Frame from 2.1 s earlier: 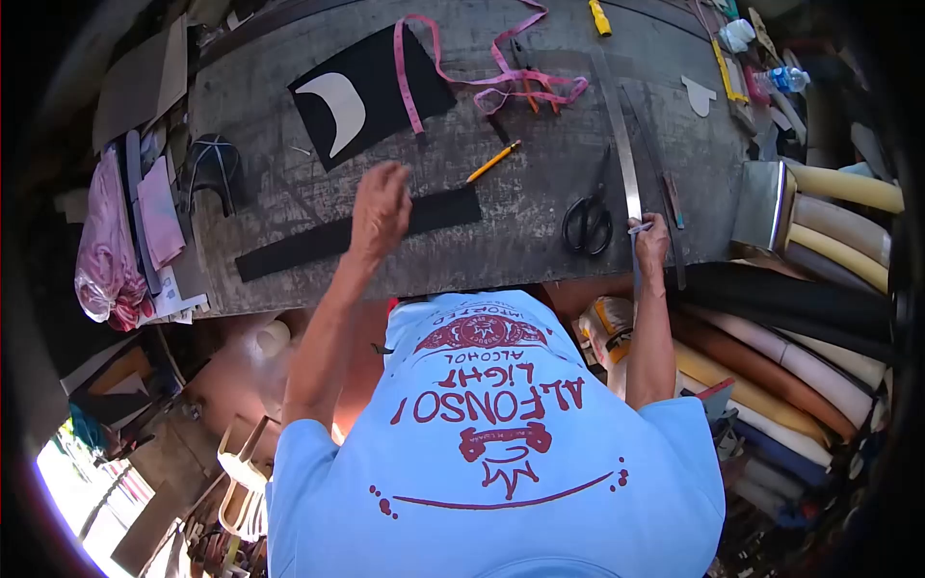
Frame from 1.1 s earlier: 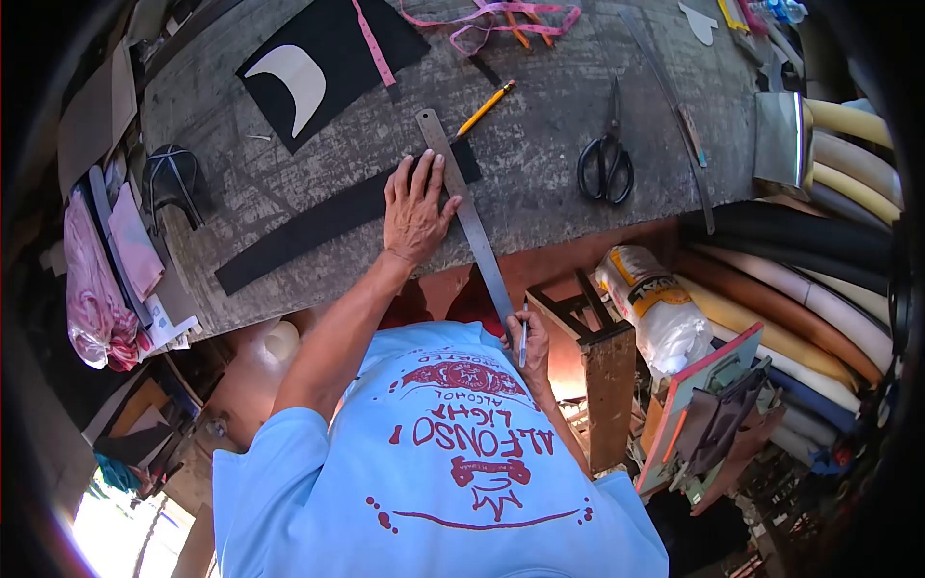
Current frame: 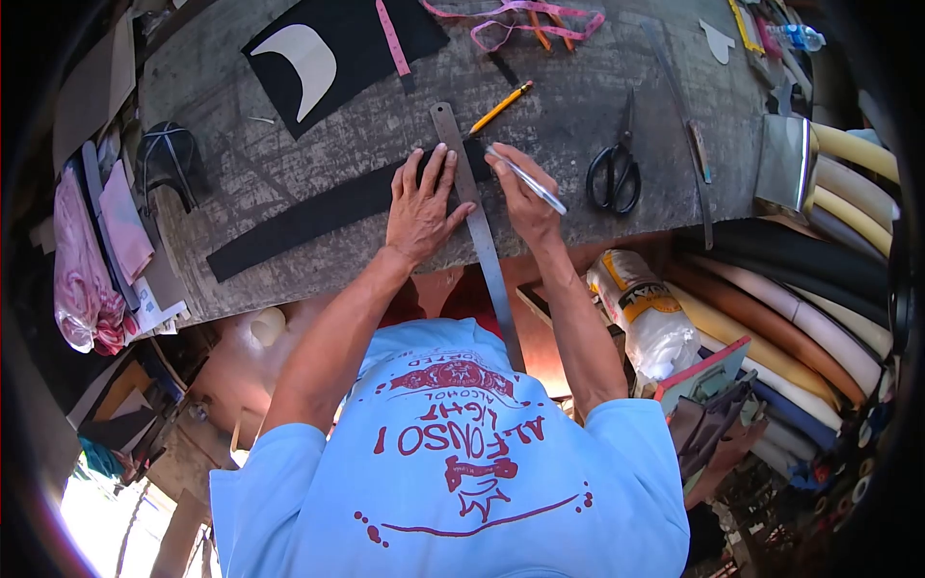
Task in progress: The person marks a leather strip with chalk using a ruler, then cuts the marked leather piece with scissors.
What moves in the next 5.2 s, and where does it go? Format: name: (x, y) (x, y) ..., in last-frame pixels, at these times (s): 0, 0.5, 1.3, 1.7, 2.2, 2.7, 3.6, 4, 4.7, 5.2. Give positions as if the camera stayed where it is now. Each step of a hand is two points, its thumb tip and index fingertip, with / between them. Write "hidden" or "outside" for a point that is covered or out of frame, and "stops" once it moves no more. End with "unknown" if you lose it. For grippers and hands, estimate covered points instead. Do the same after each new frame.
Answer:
steel ruler: (481, 236) (478, 233) (482, 238) (482, 240) (481, 238) (482, 238) (478, 223) (653, 136) (641, 76) (641, 76)
silver marking pen: (528, 181) (516, 180) (497, 128) (522, 195) (520, 165) (539, 175) (636, 217) (666, 233) (670, 78) (666, 71)
pink measuring tape: (499, 20) (499, 20) (499, 20) (499, 20) (499, 20) (499, 20) (499, 20) (499, 20) (457, 0) outside
left hand: (470, 207)/(454, 155) (469, 208)/(454, 155) (470, 208)/(456, 154) (469, 208)/(457, 153) (470, 209)/(456, 153) (471, 209)/(456, 152) (470, 205)/(456, 152) (412, 167)/(400, 129) outside outside
right hand: (502, 163)/(498, 147) (493, 165)/(488, 152) (480, 152)/(487, 148) (491, 184)/(491, 174) (490, 162)/(487, 155) (498, 171)/(494, 163) (490, 320)/(509, 296) (650, 240)/(672, 225) (676, 100)/(680, 88) (672, 81)/(678, 71)

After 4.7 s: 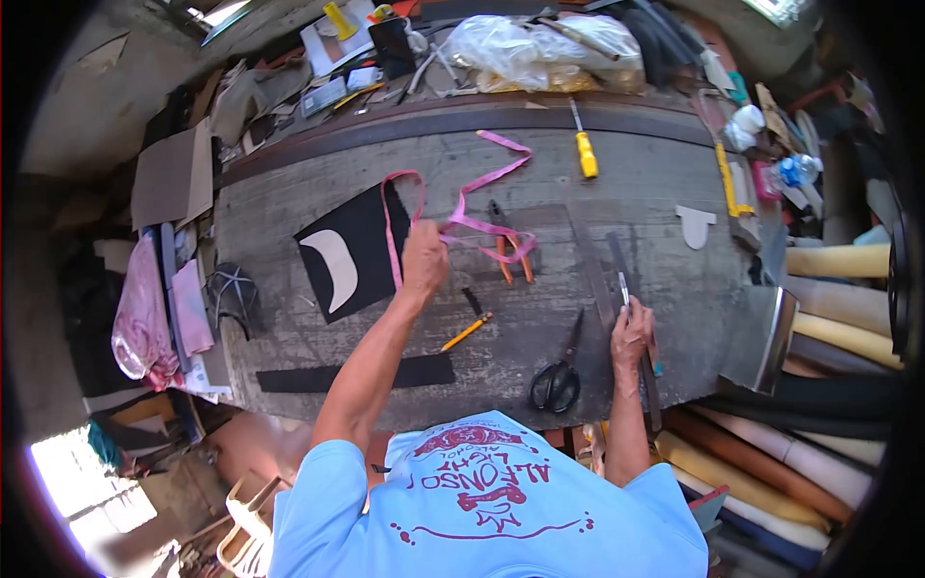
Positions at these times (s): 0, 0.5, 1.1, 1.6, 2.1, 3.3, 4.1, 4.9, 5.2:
pink measuring tape: (455, 217) (416, 193) (514, 80) (520, 78) (520, 78) (520, 78) (520, 78) hidden hidden
yellow pencil: (465, 332) (465, 332) (465, 332) (465, 332) (505, 298) (517, 299) stops
small black leather scrap: (473, 301) (473, 301) (473, 301) (473, 301) (473, 301) (442, 432) (321, 444) (300, 549) (295, 560)
left hand: (434, 240)/(432, 231) (395, 227)/(391, 221) (410, 64)/(366, 25) (331, 395)/(313, 381) (329, 397)/(311, 384) (303, 314)/(304, 310) (317, 449)/(329, 449) (301, 549)/(304, 541) (298, 558)/(299, 554)
right hand: (625, 312)/(632, 299) (623, 294)/(631, 283) (620, 298)/(629, 284) (490, 351)/(486, 335) (508, 319)/(510, 309) (441, 432)/(445, 426) (324, 439)/(325, 435) (299, 549)/(298, 550) (293, 561)/(290, 558)

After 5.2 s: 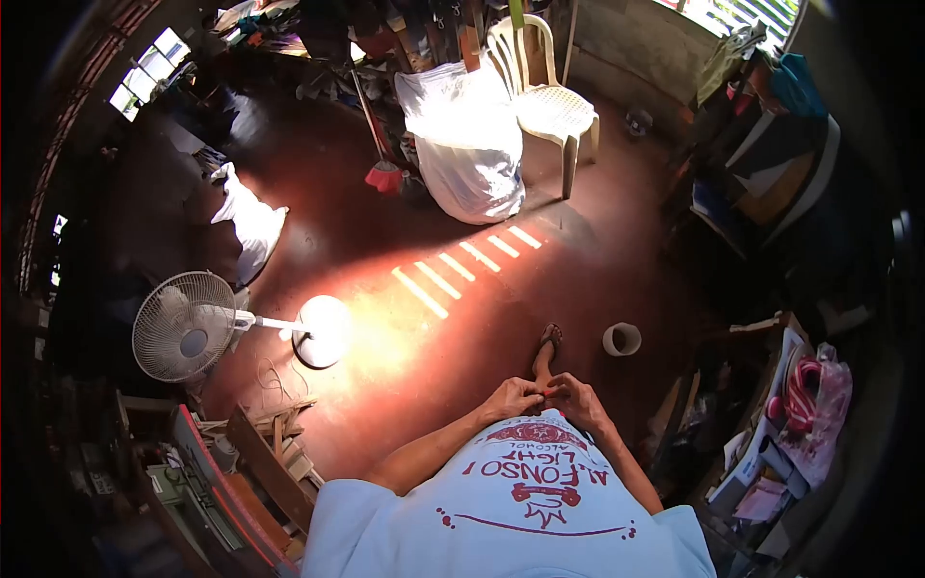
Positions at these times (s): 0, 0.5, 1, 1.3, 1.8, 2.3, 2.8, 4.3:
left hand: (541, 396)/(545, 399) (508, 207)/(504, 217) (446, 100)/(444, 102) (449, 105)/(446, 108) (465, 105)/(465, 111) (561, 207)/(554, 206) (616, 386)/(615, 381) outside
right hand: (549, 401)/(553, 384) (597, 232)/(601, 230) (567, 248)/(569, 254) (530, 252)/(531, 258) (526, 263)/(524, 265) (502, 377)/(497, 380) (471, 391)/(465, 388) outside

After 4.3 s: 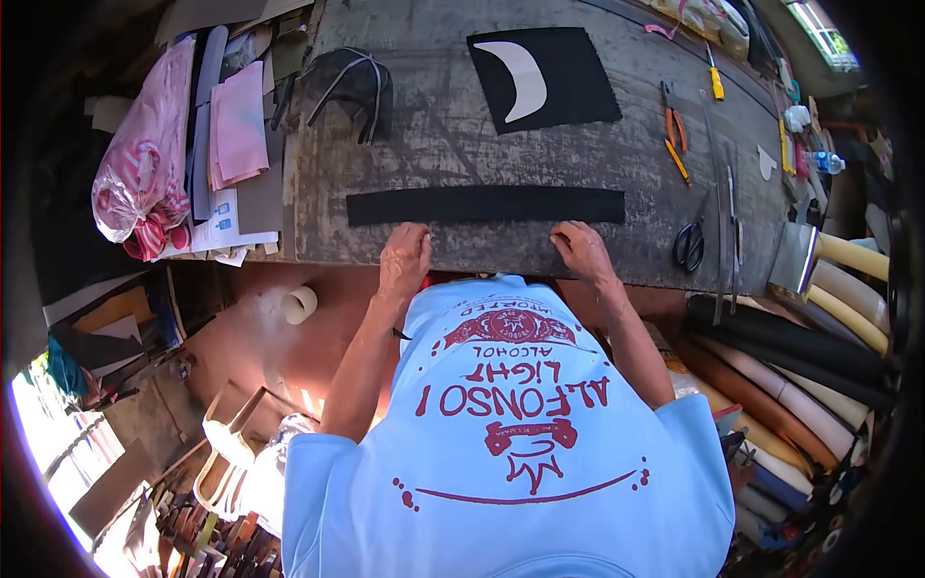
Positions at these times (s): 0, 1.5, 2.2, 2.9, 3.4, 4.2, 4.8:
left hand: (427, 237)/(427, 232) (453, 211)/(447, 203) (463, 237)/(464, 209) (492, 247)/(483, 210) (492, 248)/(486, 210) (504, 249)/(498, 209) (385, 228)/(360, 214)
right hand: (554, 240)/(555, 236) (476, 211)/(482, 203) (506, 219)/(507, 207) (506, 207)/(512, 195) (552, 221)/(554, 208) (534, 219)/(535, 212) (575, 208)/(582, 195)

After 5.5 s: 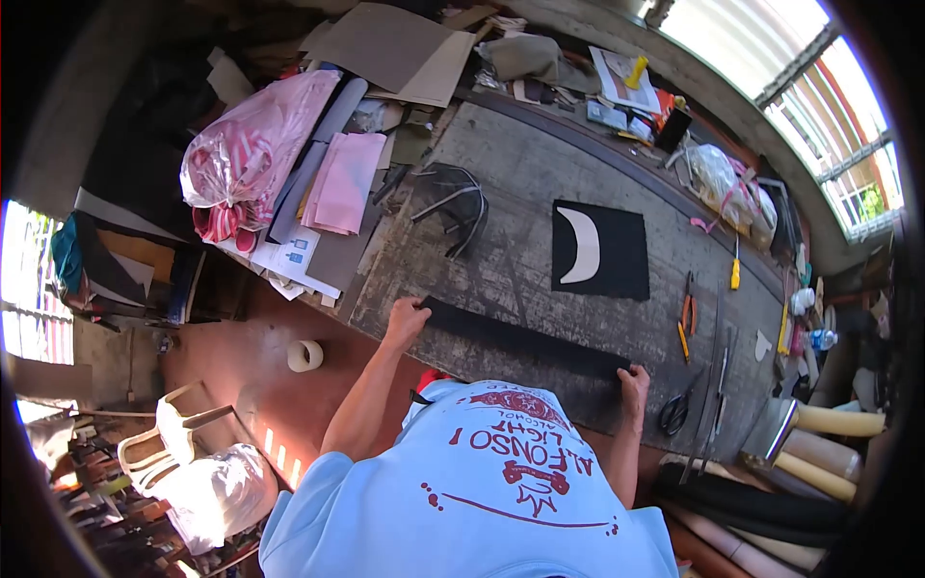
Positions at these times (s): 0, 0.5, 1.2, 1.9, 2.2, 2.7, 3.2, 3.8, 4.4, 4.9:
long black leather strip: (526, 342) (577, 261) (545, 220) (545, 220) (545, 220) (545, 220) hidden hidden hidden hidden
left hand: (430, 312)/(422, 302) (496, 173)/(491, 167) (402, 405)/(398, 398) (353, 447)/(350, 446) (292, 442)/(293, 442) (259, 412)/(265, 413) (209, 358)/(217, 364) (184, 330)/(190, 335) (215, 338)/(215, 351) (218, 343)/(217, 354)
right hand: (620, 369)/(626, 368) (679, 298)/(682, 295) (519, 375)/(523, 355) (527, 357)/(533, 358) (435, 410)/(441, 410) (351, 363)/(357, 363) (289, 314)/(294, 313) (227, 308)/(232, 309) (280, 289)/(278, 277) (285, 278)/(283, 264)

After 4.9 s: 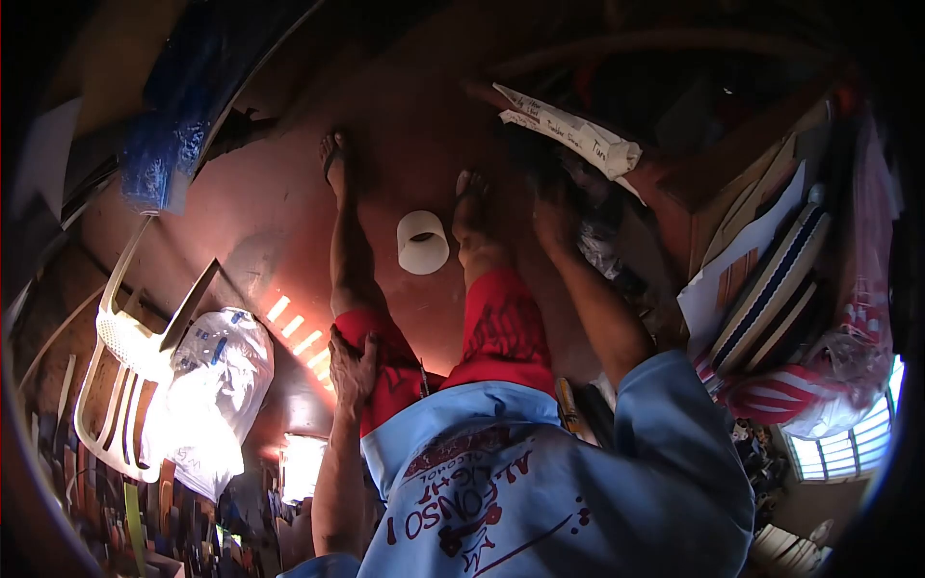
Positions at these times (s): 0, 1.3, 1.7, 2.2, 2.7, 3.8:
left hand: (372, 333)/(330, 323) (355, 147)/(334, 138) (504, 46)/(490, 45) (548, 7)/(540, 13) (517, 12)/(504, 17) (640, 5)/(639, 10)
right hand: (545, 204)/(551, 172) (864, 229)/(858, 214) unknown

